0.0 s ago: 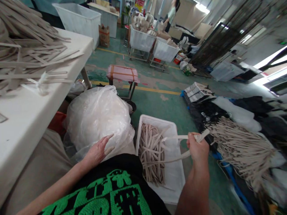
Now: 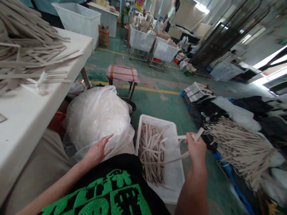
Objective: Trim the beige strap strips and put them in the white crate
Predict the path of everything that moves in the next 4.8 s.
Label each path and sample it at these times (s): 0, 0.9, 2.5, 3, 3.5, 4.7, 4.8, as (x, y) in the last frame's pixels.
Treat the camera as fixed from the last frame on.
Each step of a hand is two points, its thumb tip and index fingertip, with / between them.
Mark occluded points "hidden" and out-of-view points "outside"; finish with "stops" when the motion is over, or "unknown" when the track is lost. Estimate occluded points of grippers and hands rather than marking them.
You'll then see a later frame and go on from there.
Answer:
bunch of beige strap strips: (188, 143) (108, 136) hidden (96, 140) (84, 135) (96, 141) (95, 141)
left hand: (112, 147)/(112, 135) (118, 144)/(122, 148) outside outside/(6, 141) unknown
right hand: (186, 133)/(187, 134) (99, 129)/(94, 129) unknown

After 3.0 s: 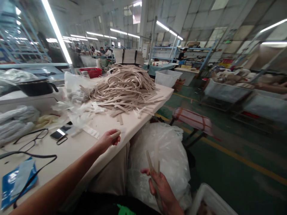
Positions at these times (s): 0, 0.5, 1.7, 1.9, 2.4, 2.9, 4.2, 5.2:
bunch of beige strap strips: (154, 176) (150, 164) (155, 177) (154, 177) (150, 172) (145, 173) (156, 173) (155, 172)
clear plastic sleeve: (92, 131) hidden (112, 138) (114, 138) (116, 139) (118, 140) (138, 133) (136, 137)
right hand: (152, 169)/(147, 176) (149, 165)/(144, 170) (153, 181)/(150, 192) (151, 181)/(148, 192) (149, 175)/(146, 184) (146, 178)/(144, 186) (152, 175)/(150, 188) (151, 173)/(144, 180)

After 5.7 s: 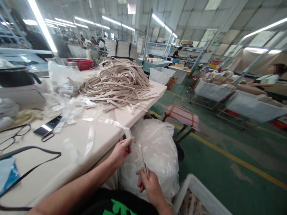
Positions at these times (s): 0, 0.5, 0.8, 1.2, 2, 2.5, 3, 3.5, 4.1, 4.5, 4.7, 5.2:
bunch of beige strap strips: (143, 164) (140, 155) (144, 161) (148, 168) (159, 173) (156, 172) (150, 163) (150, 162) (148, 164) (149, 165) (149, 164) (156, 161)
clear plastic sleeve: (126, 131) (131, 137) (135, 147) (132, 145) (139, 156) (151, 152) (145, 141) (145, 146) (144, 145) (143, 144) (145, 150) (146, 150)
left hand: (132, 140)/(134, 142) (137, 151)/(132, 153) (137, 162)/(133, 161) (115, 126)/(117, 118) unknown
right hand: (142, 169)/(137, 176) (137, 152)/(134, 158) (141, 160)/(138, 164) (145, 168)/(142, 172) (156, 176)/(152, 179) (154, 174)/(147, 177) (150, 166)/(144, 171) (147, 165)/(142, 171) (146, 167)/(142, 172) (146, 167)/(143, 173) (147, 166)/(143, 172) (152, 166)/(145, 166)

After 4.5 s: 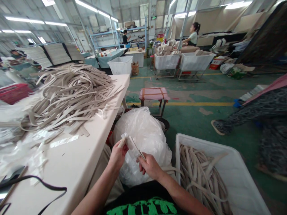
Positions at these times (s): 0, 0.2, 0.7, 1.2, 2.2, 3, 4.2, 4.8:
bunch of beige strap strips: (139, 152) (138, 151) (142, 146) (138, 148) (268, 179) (177, 173) (156, 155) (231, 176)
clear plastic sleeve: (126, 139) (130, 143) (130, 143) (127, 138) (242, 175) (146, 154) (148, 152) hidden
left hand: (128, 142)/(131, 142) (132, 144)/(134, 143) (131, 142)/(132, 141) (120, 126)/(120, 125) (140, 157)/(138, 160) (133, 134)/(138, 134) (140, 135)/(146, 140) (131, 169)/(127, 167)
right hand: (137, 156)/(138, 162) (138, 155)/(138, 162) (139, 153)/(136, 156) (138, 153)/(138, 159) (251, 180)/(245, 185) (176, 182)/(173, 184) (159, 167)/(159, 167) (230, 182)/(234, 189)

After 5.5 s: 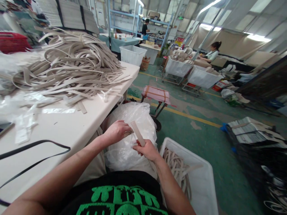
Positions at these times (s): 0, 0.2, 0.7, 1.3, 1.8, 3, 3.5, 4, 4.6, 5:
bunch of beige strap strips: (139, 136) (136, 136) (146, 130) (145, 124) (146, 117) (150, 111) (149, 113) (158, 113) (159, 115) (150, 129)
clear plastic sleeve: hidden hidden hidden (134, 139) (136, 136) (135, 140) (134, 128) (138, 123) (131, 140) (127, 135)
left hand: (132, 133)/(130, 136) (129, 127)/(130, 126) (116, 208)/(113, 210) (132, 147)/(130, 148) (134, 158)/(132, 157) (130, 165)/(131, 162) (129, 147)/(127, 142) (136, 134)/(137, 136) (128, 152)/(126, 159) (126, 137)/(125, 143)
right hand: (132, 147)/(132, 145) (130, 146)/(129, 149) (137, 135)/(132, 137) (137, 124)/(134, 126) (138, 113)/(137, 115) (143, 107)/(142, 108) (142, 111)/(141, 112) (151, 110)/(148, 111) (154, 109)/(153, 109) (149, 118)/(146, 121)

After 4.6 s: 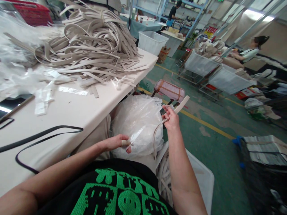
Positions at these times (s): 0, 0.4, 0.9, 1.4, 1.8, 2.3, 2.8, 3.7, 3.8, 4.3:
bunch of beige strap strips: (173, 113) (159, 126) (140, 142) (135, 142) (135, 142) (136, 140) (140, 145) (137, 140) (140, 139) (139, 145)
clear plastic sleeve: (138, 134) (134, 128) (131, 122) (130, 123) (129, 123) (129, 122) (125, 118) (128, 118) (132, 120) (131, 120)
left hand: (133, 145)/(130, 150) (133, 130)/(131, 135) (131, 119)/(132, 119) (131, 118)/(129, 121) (131, 118)/(130, 122) (132, 123)/(132, 124) (129, 122)/(128, 125) (134, 129)/(134, 131) (137, 134)/(137, 138) (136, 132)/(137, 135)
right hand: (168, 107)/(166, 106) (159, 115)/(156, 118) (138, 146)/(136, 151) (133, 148)/(131, 152) (134, 146)/(131, 152) (134, 145)/(133, 150) (139, 148)/(138, 152) (137, 141)/(133, 145) (137, 139)/(134, 143) (137, 141)/(134, 147)

